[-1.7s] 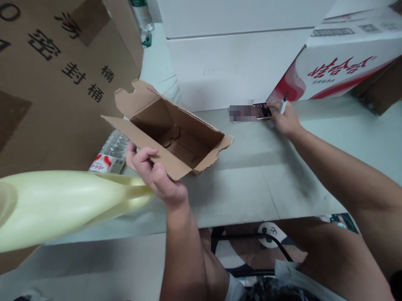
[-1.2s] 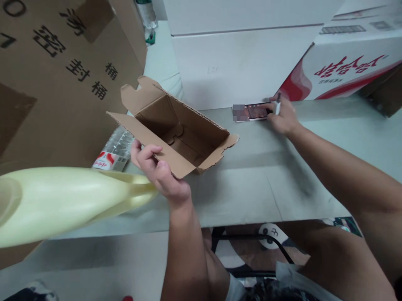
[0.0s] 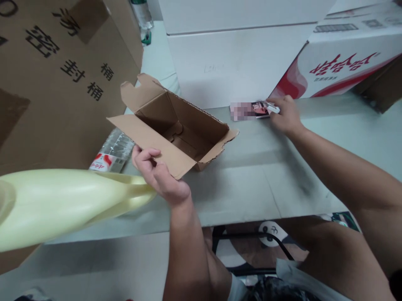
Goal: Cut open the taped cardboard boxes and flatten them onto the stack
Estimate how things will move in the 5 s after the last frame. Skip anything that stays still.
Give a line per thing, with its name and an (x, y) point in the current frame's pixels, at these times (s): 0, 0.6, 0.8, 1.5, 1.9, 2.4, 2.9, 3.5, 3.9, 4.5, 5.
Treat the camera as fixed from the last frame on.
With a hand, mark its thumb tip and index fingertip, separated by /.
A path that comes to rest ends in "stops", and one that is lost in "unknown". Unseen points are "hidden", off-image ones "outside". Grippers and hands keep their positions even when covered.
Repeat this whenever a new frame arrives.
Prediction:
small brown cardboard box: (174, 130) (175, 129) (176, 129) (176, 128) (177, 129) (183, 132) (333, 189) (359, 183) (364, 186) (323, 192) (310, 203)
white utility knife: (272, 108) (268, 107) (268, 107) (261, 114) (262, 114) (320, 145) outside outside outside (398, 221) (397, 224)
left hand: (161, 164)/(161, 158) (163, 164)/(162, 156) (164, 164)/(163, 156) (165, 163)/(163, 156) (165, 163)/(165, 156) (168, 168)/(150, 159) (286, 189)/(285, 166) (330, 177)/(296, 182) (338, 187)/(326, 199) (277, 144)/(261, 128) (283, 161)/(277, 153)
right hand: (269, 111)/(265, 101) (257, 120)/(265, 98) (256, 120)/(265, 100) (253, 121)/(261, 107) (253, 120)/(262, 106) (294, 140)/(288, 138) (368, 222)/(365, 203) outside/(384, 210) outside/(398, 238) (350, 222)/(401, 195) (368, 227)/(333, 205)

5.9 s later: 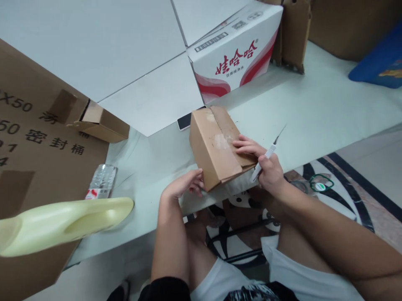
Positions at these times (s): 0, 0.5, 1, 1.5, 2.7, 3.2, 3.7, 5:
small brown cardboard box: (217, 147) (208, 157) (219, 154) (218, 153) (216, 152) (200, 153) (201, 149) (194, 164)
white utility knife: (266, 156) (256, 164) (292, 132) (267, 142) (273, 175) (276, 139) (246, 153) (251, 145)
left hand: (202, 167)/(205, 180) (193, 161)/(204, 153) (201, 164)/(202, 147) (203, 166)/(194, 143) (201, 167)/(196, 147) (178, 157)/(182, 151) (179, 161)/(185, 158) (147, 155)/(158, 152)
right hand: (257, 158)/(234, 153) (242, 171)/(225, 166) (280, 128)/(269, 116) (215, 150)/(219, 153) (224, 163)/(231, 177) (252, 139)/(246, 135) (232, 159)/(229, 154) (237, 148)/(236, 142)

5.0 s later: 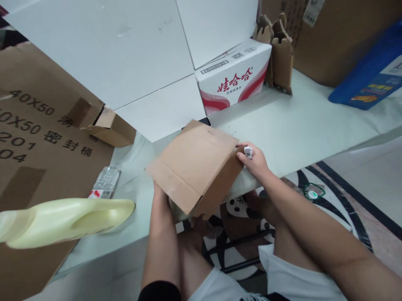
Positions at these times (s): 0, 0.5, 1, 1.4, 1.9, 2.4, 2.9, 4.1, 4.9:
small brown cardboard box: (196, 169) (192, 160) (176, 152) (207, 150) outside (298, 53) stops
small brown cardboard box: (113, 129) (113, 129) (113, 129) (113, 129) (113, 129) (113, 129) (113, 129) (192, 181) (203, 176)
white utility knife: (249, 152) (248, 144) (224, 159) stops
left hand: (155, 158)/(164, 156) (155, 163)/(160, 155) (149, 168)/(149, 158) (172, 159)/(174, 157) (169, 160)/(171, 161) (161, 161)/(164, 162) (139, 175)/(142, 178) (142, 172)/(149, 167) (164, 162)/(170, 152)
right hand: (236, 154)/(235, 149) (234, 147)/(237, 144) (234, 147)/(230, 150) (236, 157)/(235, 156) (359, 106)/(350, 122) unknown

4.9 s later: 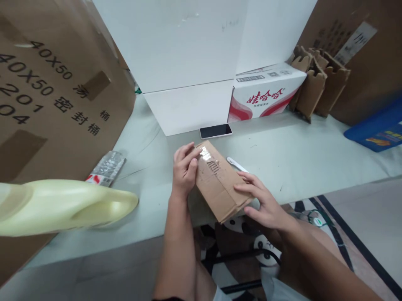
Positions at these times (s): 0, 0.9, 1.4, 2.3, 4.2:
small brown cardboard box: (219, 181) (234, 164) (226, 164) (214, 177) (231, 165)
white utility knife: (236, 165) hidden hidden (247, 163) (303, 227)
left hand: (194, 158)/(201, 149) (219, 171)/(219, 188) (198, 157)/(197, 155) (202, 160)/(206, 154) (245, 184)/(237, 161)
right hand: (243, 205)/(235, 184) (277, 186)/(261, 168) (256, 186)/(242, 175) (252, 174)/(252, 165) (274, 202)/(262, 199)

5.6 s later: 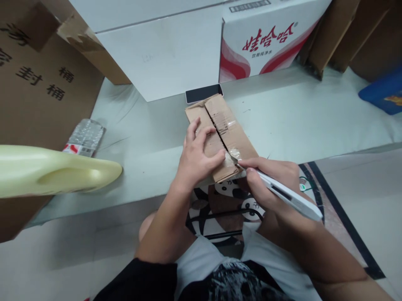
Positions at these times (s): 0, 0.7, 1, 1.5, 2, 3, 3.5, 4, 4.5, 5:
small brown cardboard box: (221, 138) (208, 129) (191, 129) (209, 119) (220, 119) (205, 148) (185, 105) hidden outside outside
white utility knife: (286, 194) (294, 159) (250, 136) (232, 129) stops
left hand: (222, 152)/(216, 133) (204, 141)/(194, 123) (173, 131)/(162, 120) (175, 137)/(171, 126) (186, 131)/(184, 126) unknown
right hand: (248, 169)/(236, 170) (275, 146)/(269, 136) (257, 142)/(253, 122) (236, 156)/(237, 130) (235, 148)/(242, 129) (260, 128)/(248, 128) (264, 131)/(246, 132) outside outside unknown

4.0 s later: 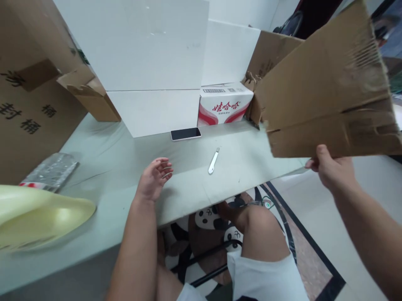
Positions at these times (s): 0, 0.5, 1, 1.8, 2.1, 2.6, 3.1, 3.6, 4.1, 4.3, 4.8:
small brown cardboard box: (327, 96) (295, 77) (282, 85) (267, 95) (271, 97) (258, 91) (261, 95) (269, 97) (261, 96) (262, 97) hidden
stack of flattened cardboard boxes: (254, 102) (254, 102) (254, 102) (257, 97) (262, 96) (252, 89) (254, 91) (258, 95) (253, 92) stops
left hand: (161, 161)/(165, 160) (183, 151)/(185, 152) (182, 144)/(184, 146) (181, 144)/(182, 145) (173, 143)/(175, 146) (167, 144)/(168, 148) (164, 145)/(164, 149) (163, 144)/(165, 149) (158, 145)/(163, 149) (152, 143)/(158, 148) (88, 170)/(106, 168)
right hand: (311, 142)/(313, 151) (296, 101)/(296, 108) unknown

